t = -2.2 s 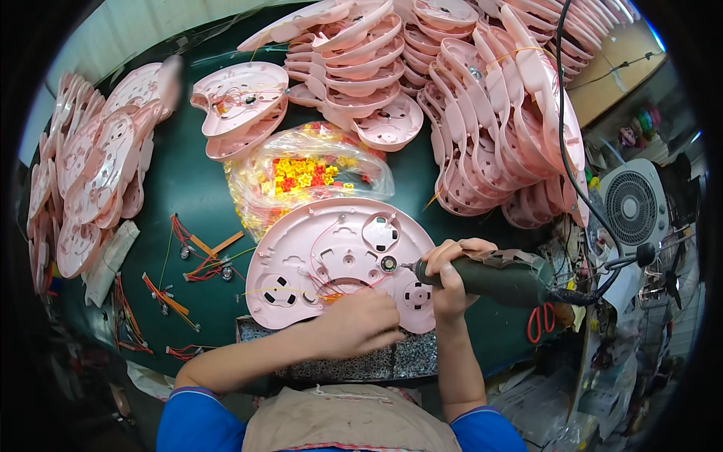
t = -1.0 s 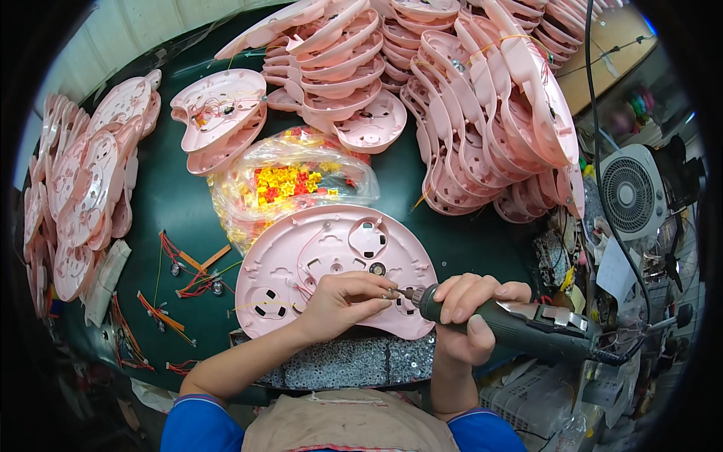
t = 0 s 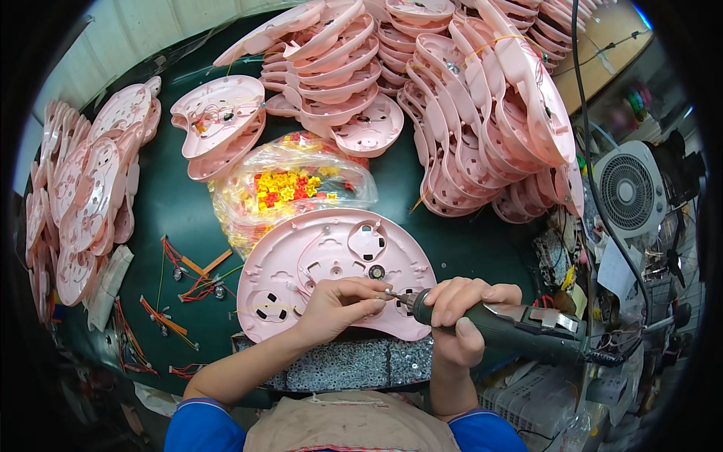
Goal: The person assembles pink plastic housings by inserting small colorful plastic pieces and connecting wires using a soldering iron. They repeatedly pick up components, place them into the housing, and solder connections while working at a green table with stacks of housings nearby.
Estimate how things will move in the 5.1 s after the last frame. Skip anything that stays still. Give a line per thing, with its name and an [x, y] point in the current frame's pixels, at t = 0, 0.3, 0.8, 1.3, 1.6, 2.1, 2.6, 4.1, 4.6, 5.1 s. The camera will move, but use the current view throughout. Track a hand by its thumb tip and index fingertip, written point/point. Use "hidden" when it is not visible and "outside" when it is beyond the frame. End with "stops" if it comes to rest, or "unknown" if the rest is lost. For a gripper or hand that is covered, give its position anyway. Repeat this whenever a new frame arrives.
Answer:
dark green electric screwdriver: [511, 328] [512, 330] [485, 296] [472, 273] [489, 307] [470, 307] [436, 275] [516, 265] stops
left hand: [378, 305]/[387, 297] [380, 306]/[387, 297] [378, 297]/[371, 290] [376, 300]/[371, 293] [376, 307]/[373, 296] [376, 299]/[369, 275] [377, 300]/[363, 280] [312, 304]/[310, 298] [319, 300]/[319, 295] [313, 293]/[313, 288]
right hand: [453, 318]/[493, 289] [453, 323]/[487, 286] [426, 277]/[457, 253] [422, 265]/[448, 241] [458, 316]/[489, 277] [429, 299]/[465, 267] [392, 267]/[413, 239] [351, 299]/[345, 297] [397, 276]/[395, 270] [389, 296]/[392, 294]

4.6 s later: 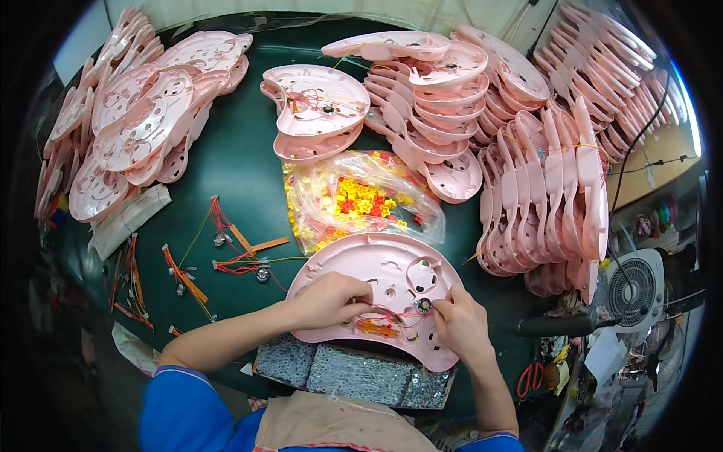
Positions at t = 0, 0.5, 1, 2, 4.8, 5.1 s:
pink plastic housing: [378, 294] [378, 294] [378, 294] [382, 290] [433, 63] [433, 63]
left hand: [365, 313]/[365, 309] [357, 305]/[358, 300] [337, 308]/[340, 300] [379, 300]/[379, 297] [362, 206]/[364, 197] [360, 316]/[361, 307]
right hand: [435, 311]/[436, 306] [426, 328]/[428, 326] [423, 328]/[421, 317] [407, 315]/[409, 310] [378, 209]/[386, 202] [426, 305]/[431, 291]

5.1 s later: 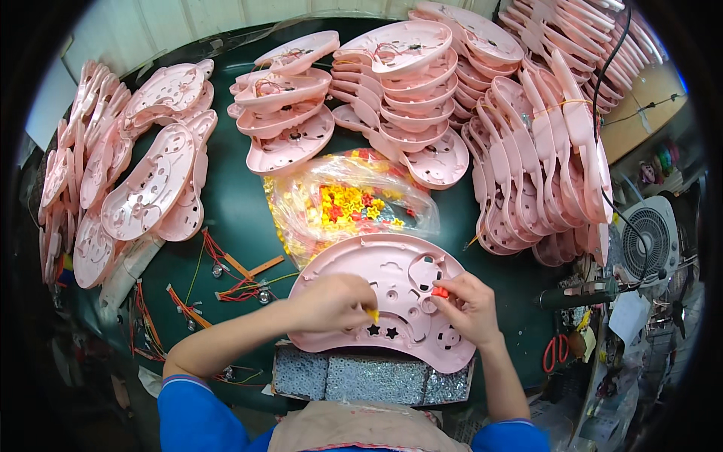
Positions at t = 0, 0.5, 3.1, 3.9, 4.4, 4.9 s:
yellow plastic star: [373, 315] [374, 331] [379, 326] stops
red plastic star: [439, 293] [392, 328] stops
left hand: [368, 322]/[367, 312] [369, 333]/[368, 324] [375, 322]/[377, 313] [385, 384]/[376, 379] [387, 386]/[378, 380] [401, 383]/[396, 376]
right hand: [434, 300]/[437, 285] [390, 338]/[393, 328] [409, 382]/[403, 376] [407, 331]/[409, 327] [410, 359]/[406, 348] [556, 313]/[577, 292]

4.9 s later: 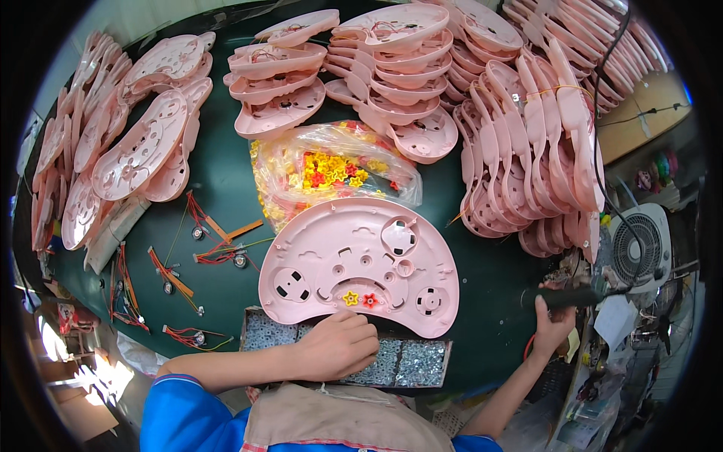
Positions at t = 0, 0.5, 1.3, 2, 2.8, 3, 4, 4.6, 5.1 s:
dark green electric screwdriver: [563, 297] [501, 377] [481, 351] [483, 360] [468, 320] [474, 385] [484, 386] [442, 332] [471, 360]
wire harness with orange circuit strip and speaker: [232, 241] [232, 241] [214, 241] [362, 299] [366, 299] [362, 300] [358, 299] stops
left hand: [372, 361]/[367, 352] [381, 349]/[380, 340] [190, 204]/[189, 202] [367, 306]/[371, 292] [366, 304]/[367, 298] [367, 314]/[372, 301] [372, 350]/[372, 342] [347, 300]/[343, 294] [358, 341]/[362, 328]
right hand: [540, 304]/[563, 283] [435, 376]/[478, 351] [436, 343]/[473, 304] [432, 339]/[475, 319] [421, 308]/[448, 283] [413, 365]/[450, 343] [426, 383]/[471, 357] [387, 312]/[415, 297] [428, 357]/[473, 328]

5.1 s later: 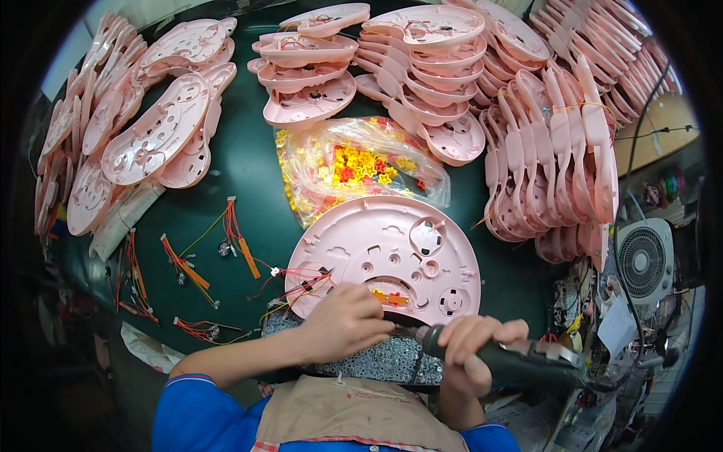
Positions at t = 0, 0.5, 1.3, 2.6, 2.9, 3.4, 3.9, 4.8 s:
dark green electric screwdriver: [508, 358] [483, 371] [481, 331] [569, 364] [572, 378] [572, 369] [570, 364] [539, 298]
wire harness with orange circuit strip and speaker: [386, 297] [386, 297] [386, 297] [402, 301] [409, 304] [402, 297] stops
left hand: [382, 339]/[388, 326] [356, 329]/[352, 312] [259, 261]/[267, 232] [417, 277]/[424, 266] [406, 292]/[417, 279] [433, 360]/[435, 348] [438, 349]/[431, 338] [425, 368]/[427, 363]
right hand: [463, 355]/[503, 329] [429, 360]/[477, 333] [427, 319]/[463, 296] [502, 366]/[533, 350] [509, 376]/[539, 359] [514, 389]/[545, 366] [511, 386]/[550, 363] [480, 277]/[511, 263]

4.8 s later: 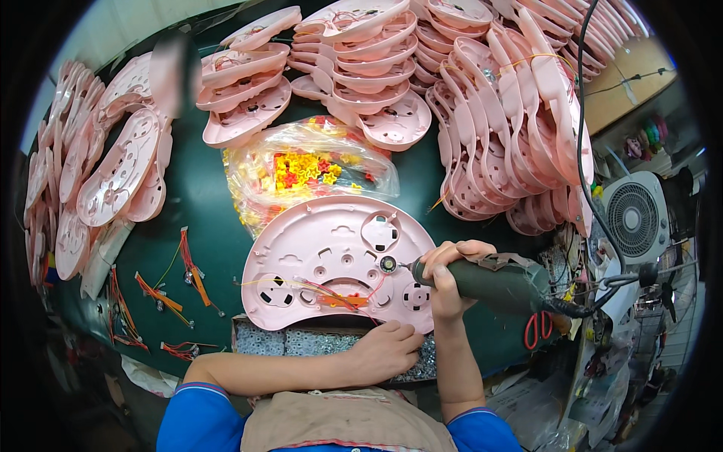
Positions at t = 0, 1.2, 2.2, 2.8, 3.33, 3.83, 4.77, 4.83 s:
dark green electric screwdriver: [493, 282] [530, 338] [456, 266] [553, 273] [543, 276] stops
left hand: [402, 364]/[403, 358] [398, 313]/[393, 299] [385, 296]/[374, 270] [300, 284]/[298, 271] [311, 307]/[307, 299] [325, 282]/[320, 279] [319, 281]/[321, 274] [327, 276]/[332, 268]
right hand: [432, 264]/[464, 244] [481, 339]/[520, 307] [403, 253]/[426, 228] [540, 276]/[579, 272] [410, 301]/[406, 295] [363, 266]/[360, 259] [381, 271]/[378, 266] [381, 277]/[379, 271]

